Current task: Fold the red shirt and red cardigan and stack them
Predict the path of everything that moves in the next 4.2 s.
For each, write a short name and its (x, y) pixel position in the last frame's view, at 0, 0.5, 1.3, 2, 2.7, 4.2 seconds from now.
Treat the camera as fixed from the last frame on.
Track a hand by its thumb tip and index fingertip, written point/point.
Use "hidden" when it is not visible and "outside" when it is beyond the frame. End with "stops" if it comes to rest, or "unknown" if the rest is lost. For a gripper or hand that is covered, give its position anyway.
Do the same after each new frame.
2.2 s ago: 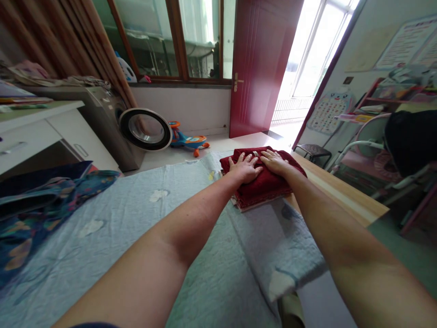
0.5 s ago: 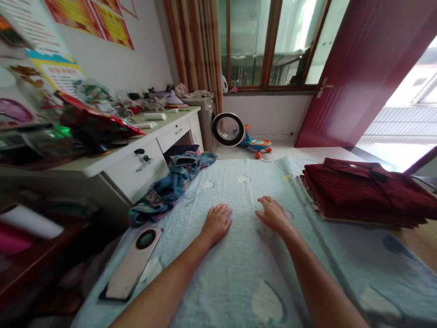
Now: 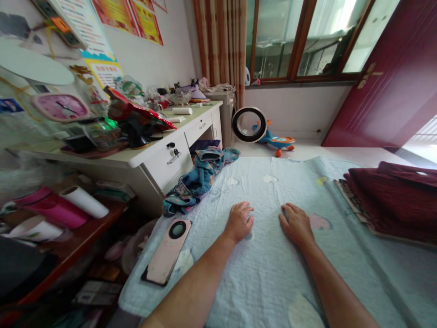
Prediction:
teal floral shirt: (200, 179) (201, 176) (220, 191) (223, 190) (240, 177) (310, 204)
left hand: (252, 218)/(254, 210) (200, 195)/(197, 184) (259, 215)/(263, 205) (207, 190)/(204, 183) (252, 203)/(254, 203) (224, 181)/(223, 176)
right hand: (281, 214)/(281, 207) (282, 214)/(282, 207) (282, 214)/(282, 207) (250, 196)/(251, 191) (251, 194)/(251, 187) (326, 215)/(343, 208)

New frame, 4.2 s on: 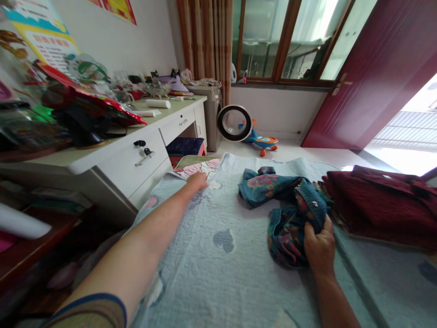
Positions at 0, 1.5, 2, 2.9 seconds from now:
teal floral shirt: (292, 208) (290, 208) (276, 207) (270, 219)
left hand: (206, 184)/(205, 178) (201, 181)/(197, 174) (270, 248)/(270, 204) (246, 213)/(250, 203)
right hand: (308, 221)/(324, 212) (308, 217)/(321, 207) (271, 221)/(281, 198) (283, 235)/(279, 223)

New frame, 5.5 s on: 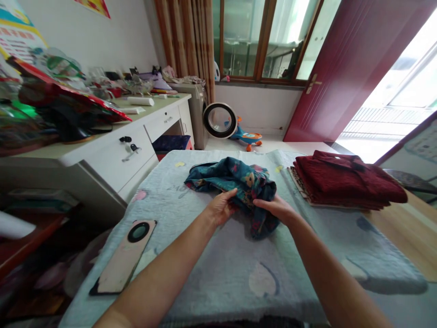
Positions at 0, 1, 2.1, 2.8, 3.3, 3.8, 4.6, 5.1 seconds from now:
teal floral shirt: (239, 184) (234, 222) (232, 220) (232, 211) (232, 203) (235, 199) (229, 192) (226, 193)
left hand: (238, 191)/(238, 189) (189, 210)/(190, 210) (192, 170)/(201, 163) (192, 180)/(195, 176) (187, 160)/(193, 151) (203, 191)/(218, 181) (210, 215)/(217, 212) (201, 230)/(216, 215)
right hand: (255, 200)/(255, 191) (283, 218)/(280, 207) (255, 167)/(254, 165) (265, 171)/(268, 170) (268, 156)/(267, 154) (267, 181)/(268, 172) (293, 181)/(291, 172) (267, 224)/(259, 212)

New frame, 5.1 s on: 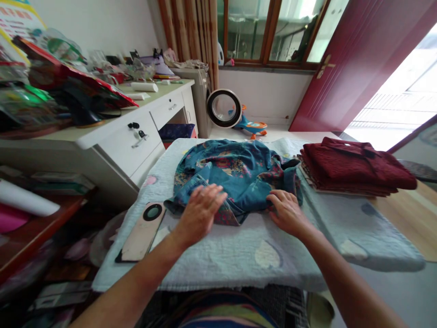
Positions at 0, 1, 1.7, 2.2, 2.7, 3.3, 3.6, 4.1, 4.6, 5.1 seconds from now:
left hand: (211, 211)/(225, 197) (218, 216)/(226, 213) (234, 205)/(232, 209) (229, 180)/(234, 179) (250, 233)/(253, 212) (245, 218)/(251, 217) (249, 230)/(252, 229) (256, 221)/(261, 221) (236, 211)/(245, 200) (207, 203)/(219, 197)
right hand: (274, 207)/(266, 196) (288, 216)/(275, 203) (306, 193)/(306, 194) (306, 196)/(304, 180) (309, 191)/(325, 183) (282, 180)/(283, 178) (273, 172)/(290, 166) (289, 146)/(295, 141) (269, 183)/(262, 178) (281, 214)/(276, 212)

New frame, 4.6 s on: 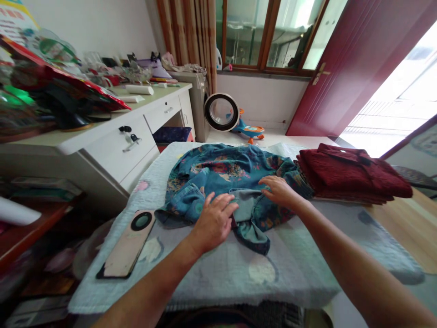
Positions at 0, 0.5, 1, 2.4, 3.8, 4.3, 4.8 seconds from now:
teal floral shirt: (232, 185) (233, 188) (238, 198) (234, 196) (241, 213) (241, 210) (237, 214)
left hand: (229, 221)/(239, 209) (199, 212)/(211, 205) (222, 253)/(238, 245) (229, 221)/(227, 222) (225, 257)/(230, 255) (189, 211)/(196, 196) (144, 242)/(152, 244)
right hand: (264, 190)/(257, 185) (277, 223)/(272, 221) (294, 247)/(283, 237) (239, 280)/(238, 280) (311, 242)/(308, 234) (314, 241)/(319, 245) (325, 235)/(327, 237)

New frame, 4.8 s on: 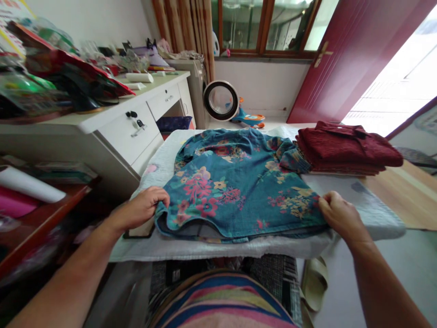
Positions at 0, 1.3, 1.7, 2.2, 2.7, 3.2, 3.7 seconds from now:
teal floral shirt: (239, 184) (236, 190) (233, 190) (230, 190) (231, 189) (231, 189) (229, 186)
left hand: (160, 207)/(167, 210) (186, 167)/(176, 160) unknown
right hand: (318, 199)/(319, 202) (235, 165)/(238, 157) (235, 167)/(238, 160) stops

